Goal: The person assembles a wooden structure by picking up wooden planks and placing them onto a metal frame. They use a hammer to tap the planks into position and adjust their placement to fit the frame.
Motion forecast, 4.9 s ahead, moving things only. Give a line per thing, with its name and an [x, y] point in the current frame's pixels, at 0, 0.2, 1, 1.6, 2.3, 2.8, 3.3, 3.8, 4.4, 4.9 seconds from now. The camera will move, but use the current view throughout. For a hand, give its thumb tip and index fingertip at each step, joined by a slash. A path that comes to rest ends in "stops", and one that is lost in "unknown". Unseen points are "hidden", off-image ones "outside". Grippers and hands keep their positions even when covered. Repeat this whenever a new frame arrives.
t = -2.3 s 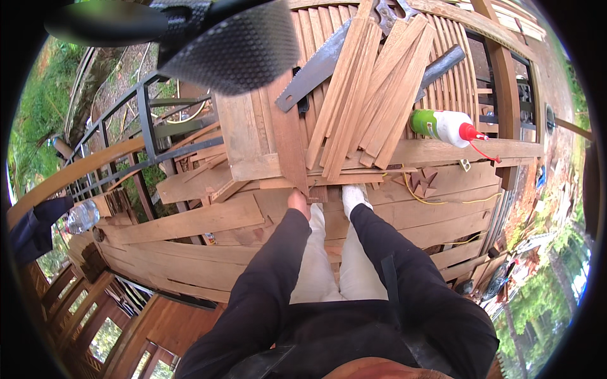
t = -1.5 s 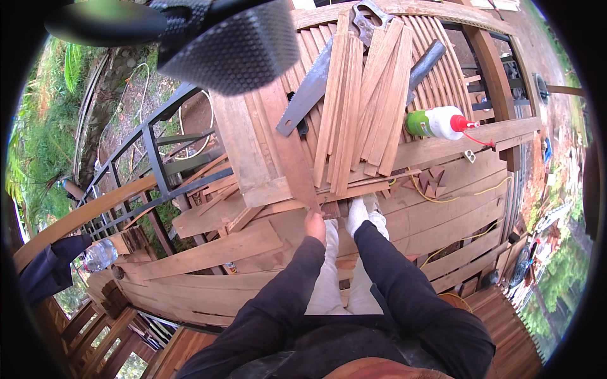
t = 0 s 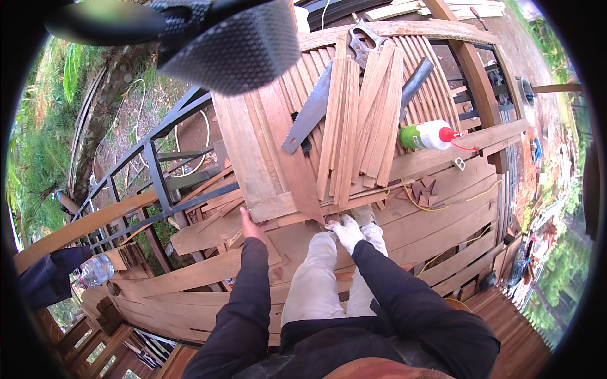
brown wooden plank: [341, 217] [282, 10] [282, 10] [282, 10] [282, 10] [282, 10] [282, 10] [282, 10] hidden hidden
left hand: [243, 209]/[256, 203] [247, 196]/[250, 197] [231, 192]/[234, 199] [376, 225]/[366, 222] [448, 185]/[443, 185] [479, 176]/[475, 179] [493, 159]/[489, 159] [493, 130]/[488, 133] [506, 123]/[495, 122] [497, 151]/[490, 154]
right hand: [328, 224]/[332, 217] [329, 226]/[340, 216] [403, 290]/[404, 290] [437, 306]/[432, 305] [492, 271]/[490, 271] [533, 228]/[531, 230] [551, 172]/[549, 173] [552, 137]/[549, 137] [547, 97]/[543, 96] [538, 90]/[535, 90]

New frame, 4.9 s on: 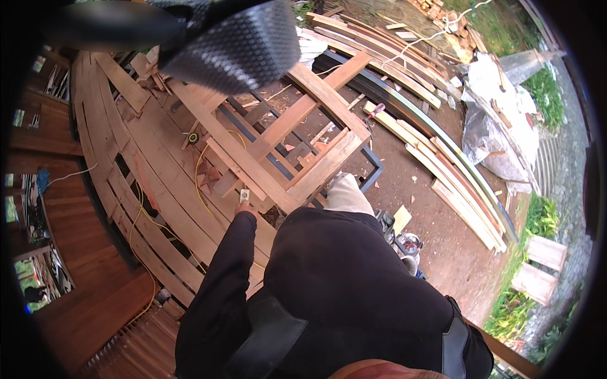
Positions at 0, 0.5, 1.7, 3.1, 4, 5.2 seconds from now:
louvered wooden door frame: [251, 118] [251, 118] [251, 118] [256, 96] [250, 96] [263, 57]
grooved reddish plank: [294, 132] [294, 132] [294, 132] [294, 132] [294, 132] [306, 125]
left hand: [254, 206]/[249, 201] [289, 189]/[282, 184] [314, 172]/[308, 177] [250, 195]/[258, 204] [247, 191]/[253, 200] [283, 161]/[261, 154]
right hand: [388, 254]/[386, 253] [395, 197]/[394, 197] [340, 122]/[345, 101] [333, 103]/[347, 107] [330, 98]/[343, 102] [349, 89]/[351, 99]

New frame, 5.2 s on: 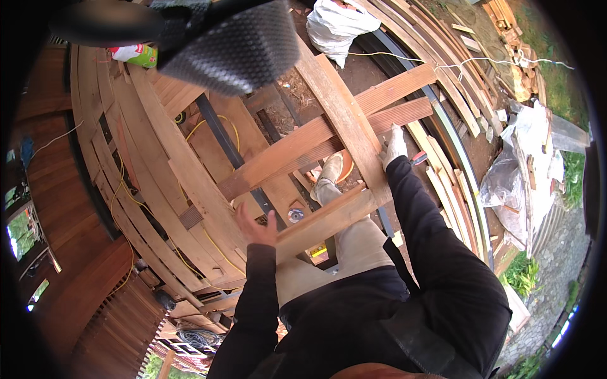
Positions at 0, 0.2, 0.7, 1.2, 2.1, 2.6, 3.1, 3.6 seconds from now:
louvered wooden door frame: [242, 118] [242, 118] [242, 118] [242, 118] [192, 125] [221, 133] [259, 135] [217, 101]
grooved reddish plank: [318, 153] [325, 149] [312, 148] [318, 144] [290, 170] stops
long grooved reddish plank: [303, 140] [310, 135] [321, 129] [309, 137] [280, 152] stops
left hand: [273, 213]/[245, 201] [307, 162]/[292, 129] [305, 153]/[295, 129] [314, 152]/[298, 125] [243, 226]/[224, 235] [241, 226]/[224, 235] [238, 225]/[222, 233] [248, 237]/[233, 236]
right hand: [393, 123]/[390, 129] [397, 116]/[389, 120] [396, 100]/[377, 97] [395, 96]/[382, 98] [361, 141]/[383, 126] [360, 139]/[380, 124] [358, 139]/[379, 125] [361, 165]/[377, 142]

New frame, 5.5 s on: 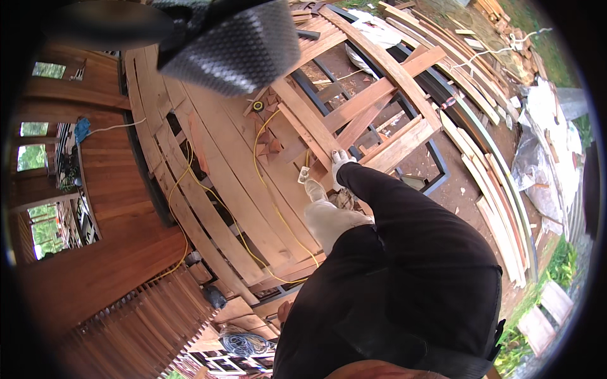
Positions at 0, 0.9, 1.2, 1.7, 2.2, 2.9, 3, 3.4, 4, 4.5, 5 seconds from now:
grooved reddish plank: [365, 121] [365, 121] [361, 134] [351, 131] [349, 121] hidden hidden hidden hidden hidden hidden
long grooved reddish plank: [360, 102] [360, 102] [353, 112] [345, 114] [346, 112] [361, 101] stops
left hand: [285, 300]/[285, 298] [258, 177]/[255, 182] [288, 156]/[285, 164] [285, 150]/[282, 157] [282, 152]/[275, 156] [254, 177]/[252, 180] [240, 182]/[238, 186] [218, 196]/[218, 200] [186, 103]/[191, 111] [208, 55]/[214, 62] [209, 56]/[214, 63]
right hand: [334, 184]/[334, 158] [315, 193]/[318, 194] [321, 188]/[322, 189] [304, 173]/[306, 172] [302, 158]/[291, 161] [305, 181]/[303, 187] [314, 196]/[314, 202] [320, 228]/[322, 230] [235, 111]/[240, 112] outside outside/[339, 2]

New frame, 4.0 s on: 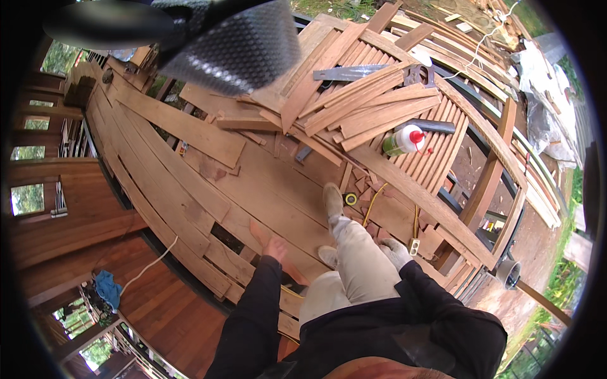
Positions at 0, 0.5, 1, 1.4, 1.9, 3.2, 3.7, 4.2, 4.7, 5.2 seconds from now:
brown wooden plank: [414, 37] [414, 37] [418, 43] [419, 38] [412, 41] hidden [290, 179] [292, 171] [293, 174] [294, 168]
grooved wooden plank: [382, 18] [377, 10] [372, 9] [390, 29] [376, 19] [378, 20] [293, 145] [291, 142] [289, 141] [393, 24]
left hand: [271, 234]/[278, 237] [271, 154]/[280, 161] [276, 158]/[285, 164] [271, 183]/[275, 189] [271, 190]/[276, 196] [281, 166]/[285, 176] [278, 150]/[283, 163] [275, 153]/[284, 163] [267, 145]/[273, 159] [266, 147]/[271, 159]
right hand: [383, 247]/[382, 242] [337, 41]/[343, 36] [404, 39]/[411, 47] [378, 32]/[393, 34] [407, 39]/[414, 47] [305, 114]/[301, 113] [299, 172]/[301, 170] [299, 160]/[297, 158] [300, 168]/[301, 168] [300, 172]/[308, 175]

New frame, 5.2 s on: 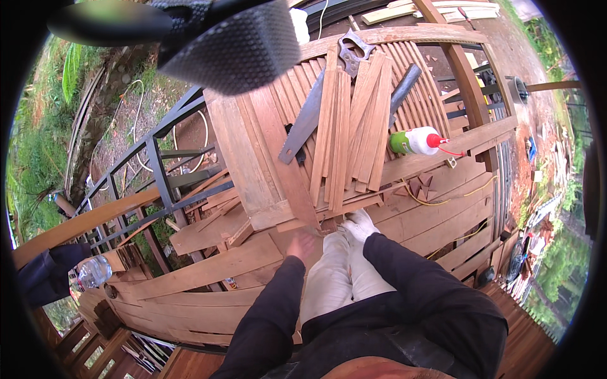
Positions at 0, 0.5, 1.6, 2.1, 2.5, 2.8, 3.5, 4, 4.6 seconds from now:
left hand: [296, 233]/[307, 233] [270, 270]/[274, 270] [427, 206]/[422, 206] [489, 150]/[484, 151] [478, 173]/[474, 175] [494, 158]/[489, 159] [486, 119]/[475, 113] [491, 122]/[477, 114] [496, 123]/[483, 114]
right hand: [343, 224]/[347, 215] [402, 283]/[400, 281] [482, 260]/[479, 256] [510, 250]/[508, 251] [535, 203]/[533, 200] [542, 173]/[540, 172] [550, 141]/[548, 141] [544, 97]/[542, 97] [515, 71]/[511, 70]

